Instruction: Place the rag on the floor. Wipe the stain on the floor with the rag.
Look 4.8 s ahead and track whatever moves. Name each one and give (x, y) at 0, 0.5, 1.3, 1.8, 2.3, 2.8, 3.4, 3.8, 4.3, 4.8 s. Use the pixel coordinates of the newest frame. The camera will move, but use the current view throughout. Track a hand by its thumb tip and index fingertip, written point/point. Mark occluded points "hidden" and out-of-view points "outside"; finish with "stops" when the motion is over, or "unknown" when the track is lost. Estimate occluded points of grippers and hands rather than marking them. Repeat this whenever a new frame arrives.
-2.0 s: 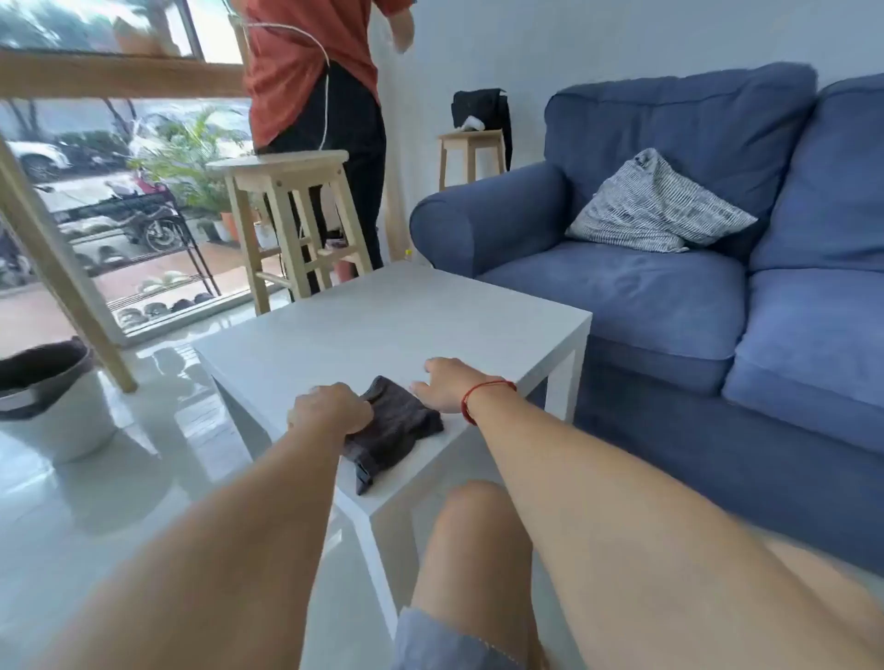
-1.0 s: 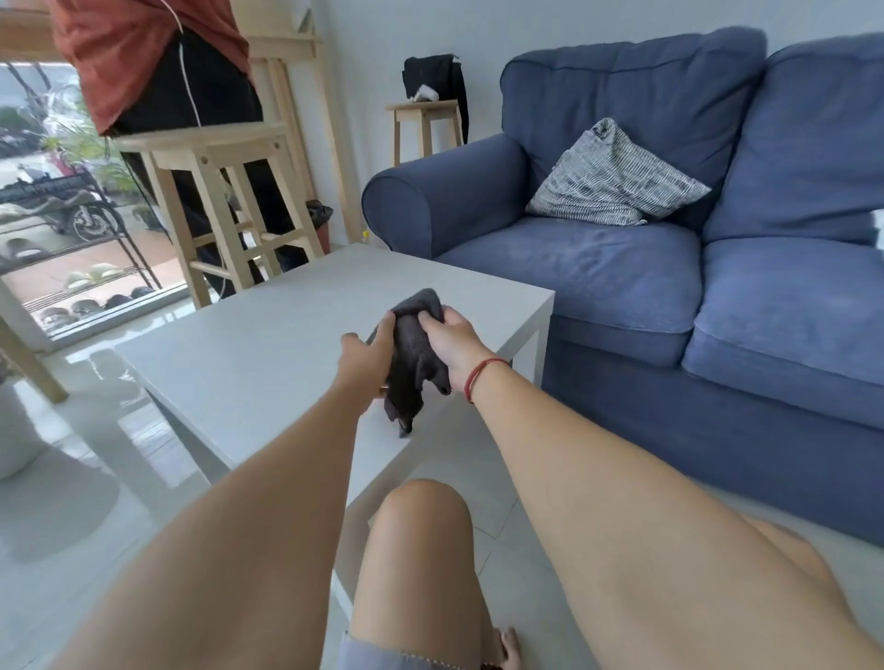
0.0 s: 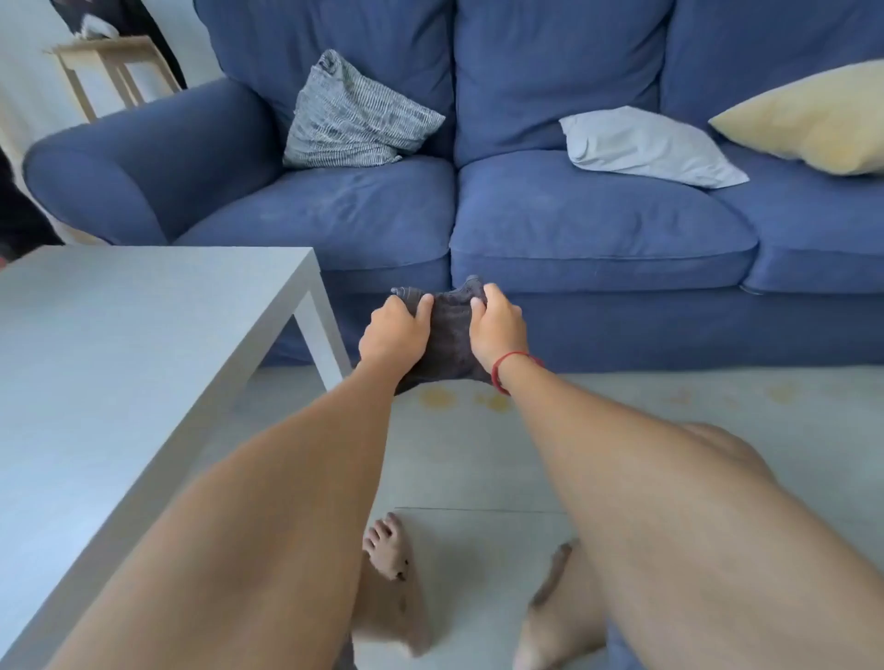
dark gray rag: (447, 337) (475, 422) (479, 462) (469, 427) (478, 439) (454, 420) (473, 412) (436, 417) (470, 413) (436, 422)
left hand: (426, 293)/(406, 316) (458, 392)/(453, 402) (428, 431)/(411, 417) (421, 429)/(408, 416) (410, 423)/(399, 409) (409, 424)/(400, 409) (397, 430)/(387, 414) (397, 429)/(387, 413) (398, 429)/(387, 414) (392, 432)/(378, 417)
right hand: (480, 298)/(480, 312) (505, 393)/(507, 396) (460, 458)/(470, 442) (453, 419)/(459, 404) (467, 434)/(464, 424) (437, 415)/(437, 405) (452, 408)/(461, 394) (413, 424)/(417, 406) (448, 411)/(456, 394) (421, 435)/(415, 421)

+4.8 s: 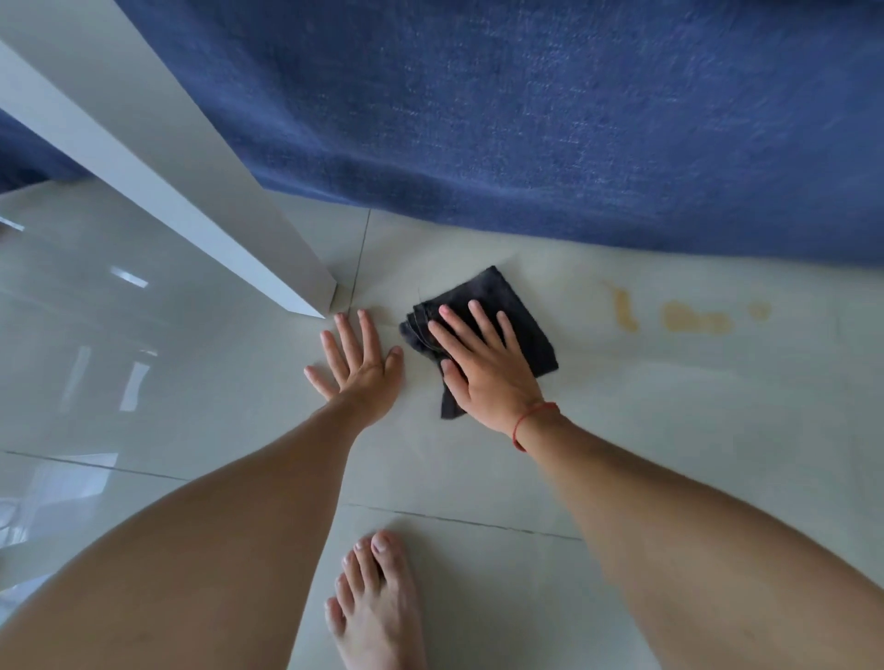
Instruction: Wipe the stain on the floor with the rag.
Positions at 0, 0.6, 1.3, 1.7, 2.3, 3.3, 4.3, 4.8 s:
dark gray rag: (479, 338) (510, 314) (646, 353) (591, 330) (653, 336) (708, 355) (684, 321) (745, 353)
left hand: (391, 348)/(364, 311) (393, 348)/(366, 310) (507, 328)/(482, 286) (507, 329)/(483, 286) (509, 330)/(485, 285) (582, 330)/(564, 285) stops
right hand: (448, 363)/(437, 328) (466, 318)/(472, 283) (611, 346)/(621, 306) (550, 324)/(560, 285) (617, 324)/(631, 286) (673, 335)/(692, 303) (650, 303)/(671, 269) (717, 326)/(736, 300)

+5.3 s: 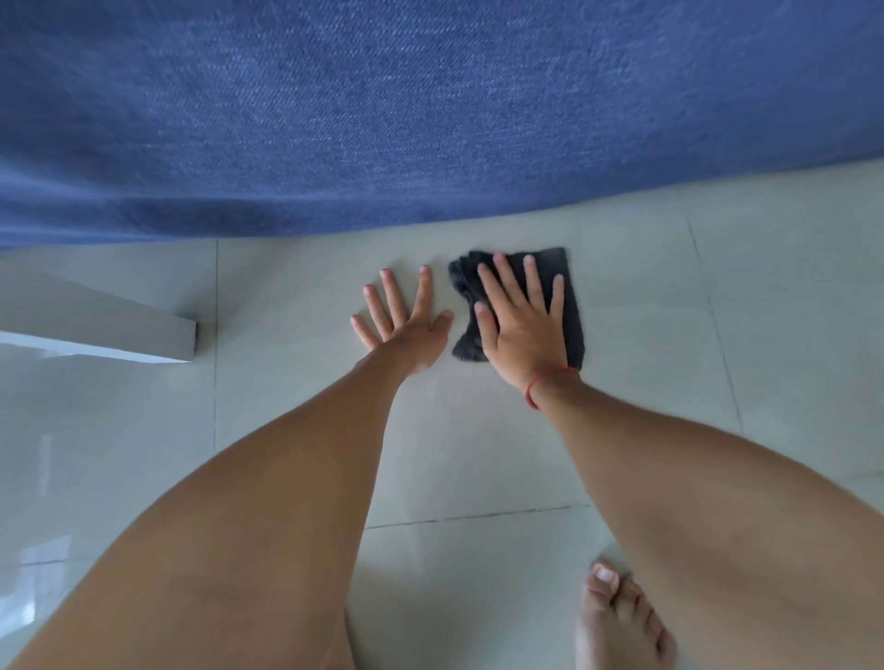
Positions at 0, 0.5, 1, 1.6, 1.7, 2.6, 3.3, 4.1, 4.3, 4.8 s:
dark gray rag: (518, 307) (579, 288) (488, 339) (417, 300) (398, 323) (352, 339) (344, 327) (396, 334) (386, 345) (388, 344)
left hand: (447, 310)/(426, 269) (392, 317)/(374, 279) (350, 321)/(336, 280) (312, 335)/(295, 301) (309, 338)/(293, 302) (265, 385)/(247, 348) (265, 386)/(245, 348) (264, 387)/(245, 348) (259, 385)/(242, 349) (362, 332)/(331, 329)
right hand: (484, 307)/(485, 272) (544, 267)/(567, 237) (456, 345)/(450, 314) (379, 295)/(383, 258) (355, 329)/(354, 295) (308, 349)/(312, 310) (302, 330)/(305, 293) (357, 333)/(361, 295) (351, 348)/(364, 305) (406, 316)/(437, 318)

